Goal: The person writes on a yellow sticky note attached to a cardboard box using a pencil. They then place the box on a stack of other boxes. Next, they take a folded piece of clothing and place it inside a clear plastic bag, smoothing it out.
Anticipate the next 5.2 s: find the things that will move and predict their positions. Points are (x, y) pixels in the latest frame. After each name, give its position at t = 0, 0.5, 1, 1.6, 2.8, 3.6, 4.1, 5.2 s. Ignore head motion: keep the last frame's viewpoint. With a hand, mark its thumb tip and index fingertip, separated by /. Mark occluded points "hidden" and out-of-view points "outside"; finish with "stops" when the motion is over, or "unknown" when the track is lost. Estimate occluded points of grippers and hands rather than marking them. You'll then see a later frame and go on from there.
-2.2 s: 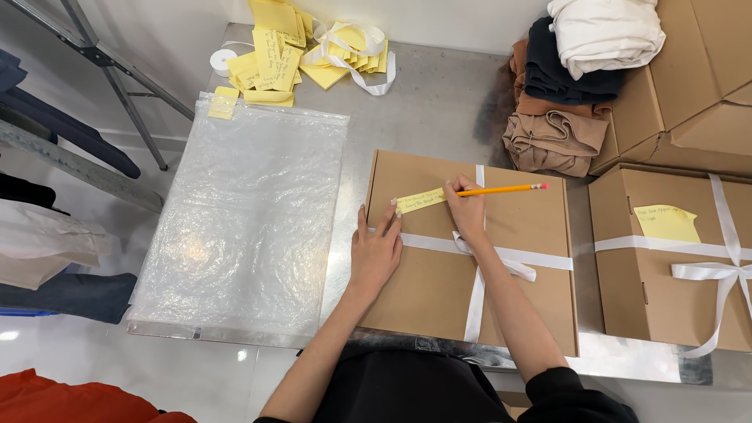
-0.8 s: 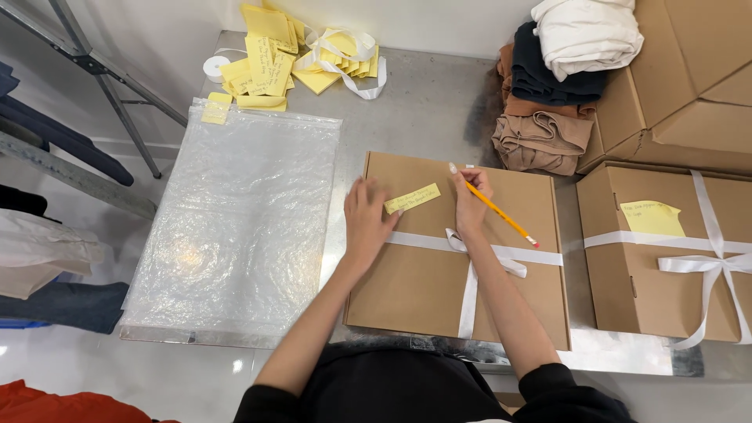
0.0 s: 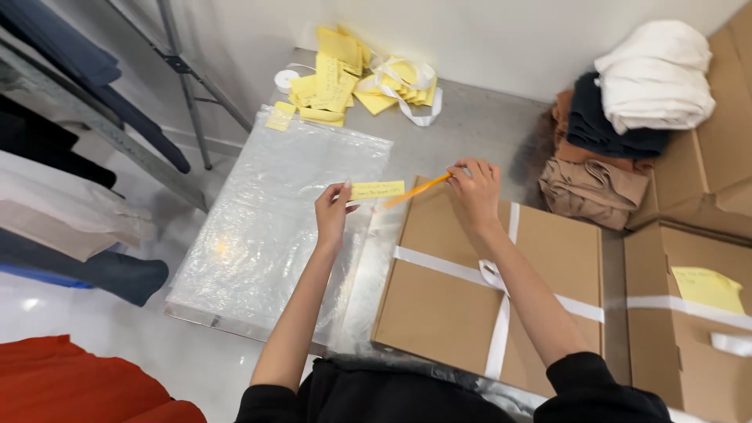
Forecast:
yellow pencil: (419, 189) (380, 138) (378, 126) stops
narrow yellow sticky note: (377, 190) (324, 161) (383, 179) (523, 257) (497, 279) (501, 281) (501, 281) (649, 322)
cardboard box with white ribbon: (491, 282) (491, 282) (491, 282) (491, 282) (491, 282) (491, 282) (489, 286) (627, 328)
left hand: (350, 183)/(354, 186) (301, 174)/(306, 177) (356, 182)/(358, 183) (475, 254)/(475, 243) (470, 286)/(472, 277) (468, 264)/(460, 259) (414, 258)/(387, 242) (530, 269)/(521, 272)
right hand: (446, 176)/(449, 172) (400, 148)/(400, 144) (424, 148)/(416, 151) (552, 262)/(560, 255) (521, 287)/(525, 274) (559, 286)/(559, 280) (604, 322)/(610, 319) outside

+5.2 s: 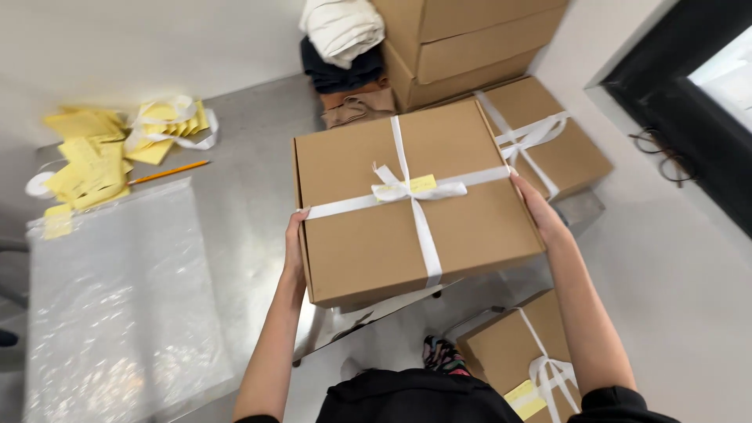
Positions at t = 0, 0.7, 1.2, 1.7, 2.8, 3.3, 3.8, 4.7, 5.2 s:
narrow yellow sticky note: (410, 187) (525, 115) (540, 111) (540, 111) (540, 111) (540, 111) (540, 111) (540, 111) hidden
cardboard box with white ribbon: (411, 200) (513, 139) (527, 129) (529, 132) (529, 132) (530, 129) (535, 129) (469, 154) (469, 154)
left hand: (311, 206)/(324, 212) (462, 137)/(451, 151) (489, 119)/(464, 141) (478, 136)/(466, 156) (486, 137)/(451, 148) (492, 136)/(452, 142) (484, 142)/(449, 150) (329, 386)/(340, 362) outside
right hand: (502, 172)/(492, 188) (609, 153)/(610, 141) (582, 161)/(588, 148) (577, 156)/(587, 139) (548, 153)/(546, 146) (551, 151)/(546, 143) (537, 159)/(534, 151) (483, 270)/(468, 265) outside

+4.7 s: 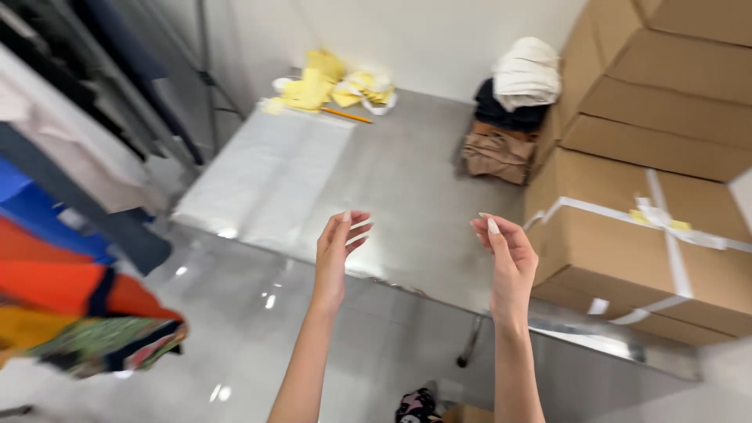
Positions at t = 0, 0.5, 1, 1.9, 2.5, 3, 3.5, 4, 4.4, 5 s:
clear plastic bag: (268, 179) (268, 179) (268, 179) (268, 179) (293, 179) (292, 180) (294, 188) (311, 173) (322, 175) (306, 180)
left hand: (348, 214)/(362, 215) (4, 383)/(47, 365) (38, 325)/(71, 317) (267, 190)/(257, 183) (283, 189)/(279, 190) (260, 166)/(255, 168) (260, 156)/(246, 166) (317, 149)/(302, 149) (335, 157)/(323, 154) (372, 155)/(367, 161)
right hand: (491, 225)/(484, 217) (269, 309)/(265, 301) (253, 290)/(250, 289) (351, 179)/(355, 179) (315, 166)/(322, 170) (330, 154)/(345, 168) (350, 167)/(354, 168) (365, 192)/(382, 192) (397, 202)/(405, 205) (380, 175)/(386, 175)

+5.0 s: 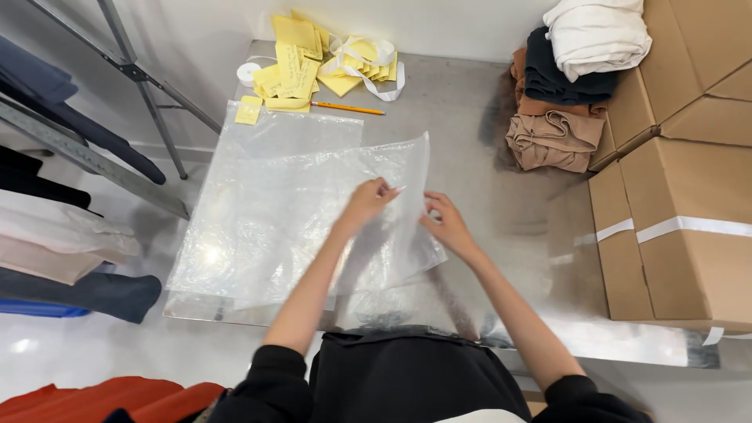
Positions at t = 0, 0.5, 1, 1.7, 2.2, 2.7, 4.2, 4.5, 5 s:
clear plastic bag: (311, 221) (329, 225) (334, 226) (343, 224) (346, 223) (336, 227) (456, 159) (440, 158) (411, 172)
folded tan garment: (553, 141) (553, 141) (553, 141) (553, 141) (551, 137) (544, 153) (515, 239) (496, 230) (467, 212)
left hand: (401, 189)/(391, 192) (426, 196)/(425, 200) (424, 200)/(424, 206) (415, 203)/(408, 205) (414, 192)/(408, 200) (405, 190)/(401, 196) (568, 210)/(569, 205) (505, 221)/(511, 206) (464, 223)/(482, 210)
right hand: (420, 218)/(427, 215) (435, 201)/(439, 192) (430, 210)/(430, 204) (451, 210)/(454, 203) (559, 125)/(527, 158) (534, 151)/(540, 162) (519, 231)/(509, 228) (491, 220)/(481, 226) (457, 215)/(464, 212)

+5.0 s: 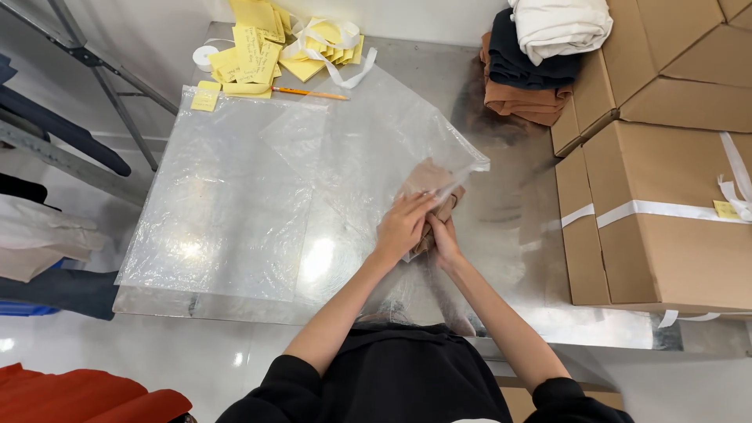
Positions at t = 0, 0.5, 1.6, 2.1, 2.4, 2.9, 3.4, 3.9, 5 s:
clear plastic bag: (370, 159) (392, 142) (407, 226) (405, 194) (398, 212) (381, 209) (378, 212) stops
folded tan garment: (430, 200) (426, 188) (434, 274) (402, 249) (402, 204) (376, 205) (386, 165) (379, 150) (360, 159)
left hand: (423, 211)/(440, 198) (416, 230)/(424, 200) (387, 291)/(404, 280) (360, 277)/(364, 255) (343, 282)/(353, 268) (301, 228)/(295, 239) (323, 237)/(323, 245) (318, 237)/(317, 247) (308, 253)/(306, 258)
right hand: (418, 203)/(428, 200) (425, 184)/(417, 195) (440, 262)/(433, 268) (400, 221)/(392, 227) (397, 181)/(388, 182) (363, 177)/(379, 188) (380, 160)/(377, 176) (398, 172)/(410, 160) (486, 282)/(490, 276)

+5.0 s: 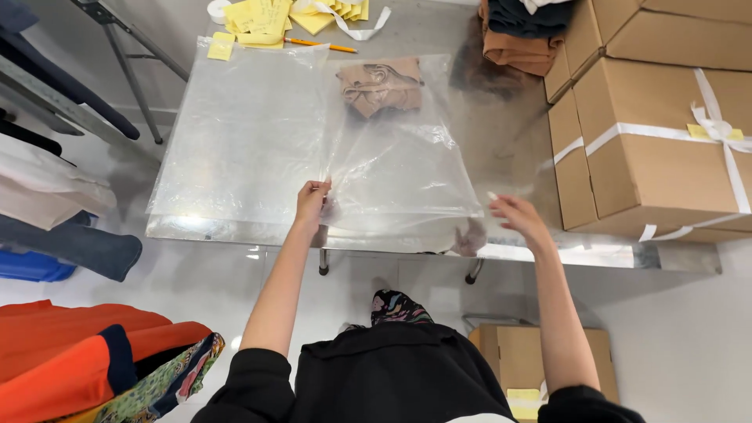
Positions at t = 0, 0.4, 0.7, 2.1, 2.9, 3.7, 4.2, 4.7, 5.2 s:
clear plastic bag: (397, 147) (397, 148) (394, 149) (399, 165) (394, 170) (396, 171) (404, 91) (406, 60) (398, 125)
folded tan garment: (380, 87) (380, 87) (380, 87) (390, 106) (387, 114) (392, 117) (394, 88) (400, 60) (391, 113)
left hand: (330, 182)/(327, 187) (309, 181)/(320, 189) (404, 225)/(406, 214) (328, 189)/(331, 201) (324, 186)/(321, 187) (324, 128)/(322, 130) (328, 34)/(331, 44) (330, 48)/(334, 53) (338, 128)/(331, 145)
right hand: (492, 198)/(495, 197) (482, 208)/(481, 213) (474, 215)/(474, 224) (482, 190)/(471, 204) (464, 186)/(470, 188) (476, 131)/(476, 139) (484, 65)/(488, 59) (490, 70)/(495, 70) (466, 123)/(464, 155)

